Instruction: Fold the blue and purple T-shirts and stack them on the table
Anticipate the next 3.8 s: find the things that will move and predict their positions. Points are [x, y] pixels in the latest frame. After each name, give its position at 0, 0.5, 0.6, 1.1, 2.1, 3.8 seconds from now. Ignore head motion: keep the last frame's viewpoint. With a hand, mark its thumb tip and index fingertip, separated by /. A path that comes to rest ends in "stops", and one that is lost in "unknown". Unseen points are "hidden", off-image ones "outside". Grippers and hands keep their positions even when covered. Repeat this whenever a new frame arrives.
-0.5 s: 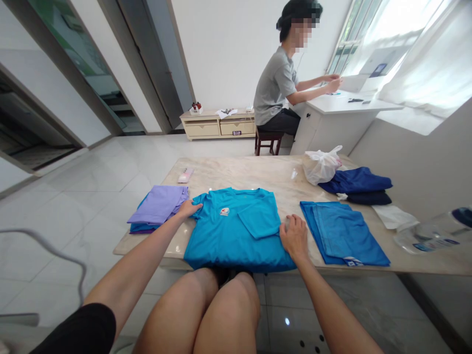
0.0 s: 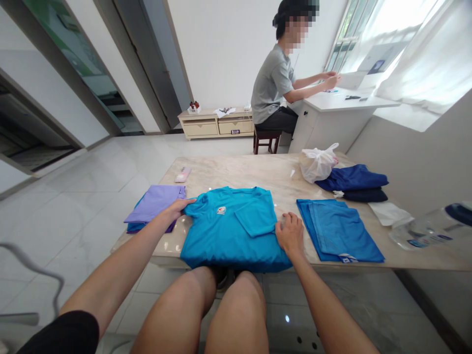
left hand: [201, 200]/[197, 202] [193, 202]/[191, 203] [193, 200]/[191, 200] [182, 201]/[183, 197] [230, 214]/[230, 212] [197, 244]/[199, 242]
right hand: [280, 221]/[282, 215] [280, 221]/[282, 215] [280, 221]/[282, 215] [280, 222]/[282, 215] [281, 222]/[283, 215] [257, 225]/[256, 223]

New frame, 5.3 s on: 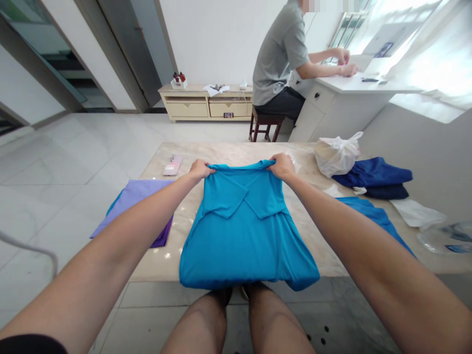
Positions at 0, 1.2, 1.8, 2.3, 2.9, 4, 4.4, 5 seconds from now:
turquoise T-shirt with white print: [245, 226] [248, 215] [248, 215] [246, 217] [242, 214] [228, 218] [234, 223] [225, 230]
right hand: [269, 168]/[270, 164] outside outside/[276, 337] [258, 312]/[256, 293] [286, 222]/[299, 217] [256, 214]/[254, 221] [273, 210]/[267, 223] [221, 197]/[225, 195]

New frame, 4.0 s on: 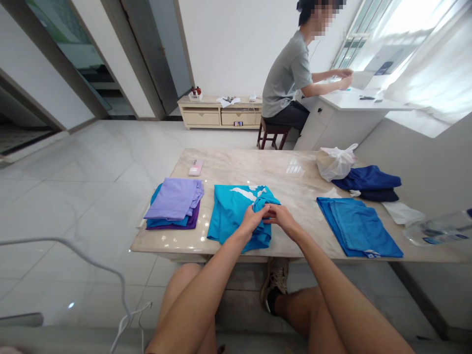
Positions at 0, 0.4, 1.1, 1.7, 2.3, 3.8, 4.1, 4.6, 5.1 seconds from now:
turquoise T-shirt with white print: [240, 212] [246, 217] [241, 221] [242, 230] [237, 228] [249, 207] [223, 151] [176, 196] [176, 196]
left hand: [269, 208]/[263, 205] [273, 222]/[273, 218] [216, 211]/[215, 215] [226, 223]/[218, 222] [228, 219]/[221, 217] [174, 190]/[173, 187] [126, 194]/[121, 194] [119, 198]/[113, 196] [214, 192]/[212, 187]
right hand: [266, 206]/[264, 211] [280, 204]/[274, 215] [239, 192]/[241, 191] unknown

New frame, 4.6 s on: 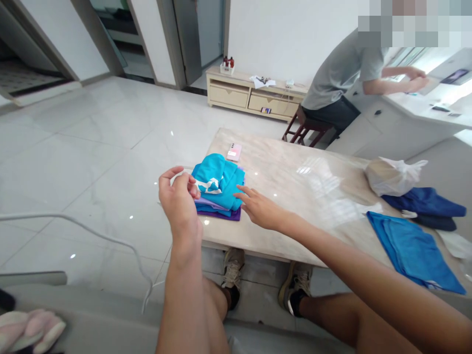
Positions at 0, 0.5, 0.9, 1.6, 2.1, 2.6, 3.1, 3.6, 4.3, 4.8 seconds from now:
royal blue T-shirt with white lettering: [419, 252] [419, 252] [419, 252] [422, 240] [335, 193] [313, 210] [327, 231] [311, 230] [314, 221] [309, 232]
left hand: [191, 175]/[180, 170] [303, 188]/[293, 181] [381, 243]/[358, 231] [368, 239]/[363, 238] [310, 221]/[301, 201] [312, 232]/[313, 233] [321, 220]/[312, 207] [301, 221]/[305, 212] [296, 228]/[294, 221] [293, 214]/[291, 213]
right hand: [243, 206]/[232, 198] [385, 252]/[371, 243] [438, 274]/[429, 265] [438, 252]/[428, 251] [418, 184]/[398, 184] [355, 192]/[347, 194] [341, 197]/[328, 198] [329, 218]/[315, 206] [354, 198]/[344, 192] [302, 229]/[298, 209]

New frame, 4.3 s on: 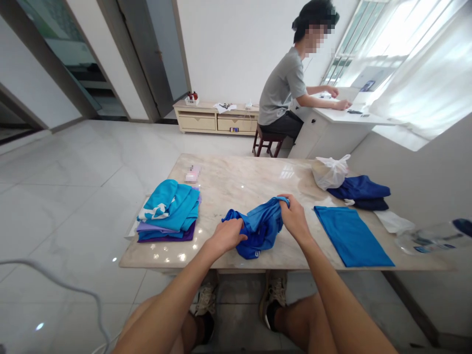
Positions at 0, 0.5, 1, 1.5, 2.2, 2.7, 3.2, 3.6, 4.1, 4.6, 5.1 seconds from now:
royal blue T-shirt with white lettering: [257, 228] [258, 239] [245, 218] [248, 211] [247, 211] [243, 205] [230, 197] [228, 209] [236, 221] [247, 238] [244, 240]
left hand: [243, 238]/[243, 231] [241, 225]/[240, 224] [247, 214]/[242, 211] [227, 200]/[228, 207] [216, 199]/[216, 200] [180, 193]/[180, 191] [189, 196]/[186, 189] [222, 220]/[221, 207] [241, 248]/[249, 239] [239, 241]/[242, 236] [223, 228]/[224, 220]
right hand: [282, 200]/[277, 197] [252, 237]/[249, 218] [253, 204]/[250, 199] [270, 194]/[271, 206] [280, 191]/[281, 202] [309, 189]/[308, 192] [318, 194]/[317, 190] [273, 202]/[268, 199] [264, 213]/[263, 215] [255, 216]/[258, 212] [243, 204]/[246, 208]

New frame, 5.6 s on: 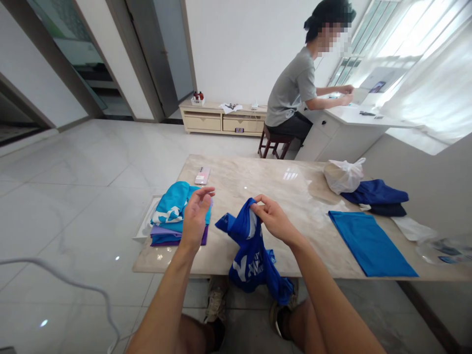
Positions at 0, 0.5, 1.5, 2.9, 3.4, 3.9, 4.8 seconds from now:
royal blue T-shirt with white lettering: [251, 250] [254, 251] [252, 243] [310, 301] outside hidden hidden
left hand: [214, 194]/[216, 190] [255, 209]/[251, 214] [233, 198]/[233, 205] [216, 239]/[208, 246] [203, 330]/[180, 348] unknown
right hand: [251, 200]/[252, 205] [265, 201]/[263, 205] [263, 209]/[257, 207] [400, 233]/[370, 229] [469, 302]/[399, 271] unknown

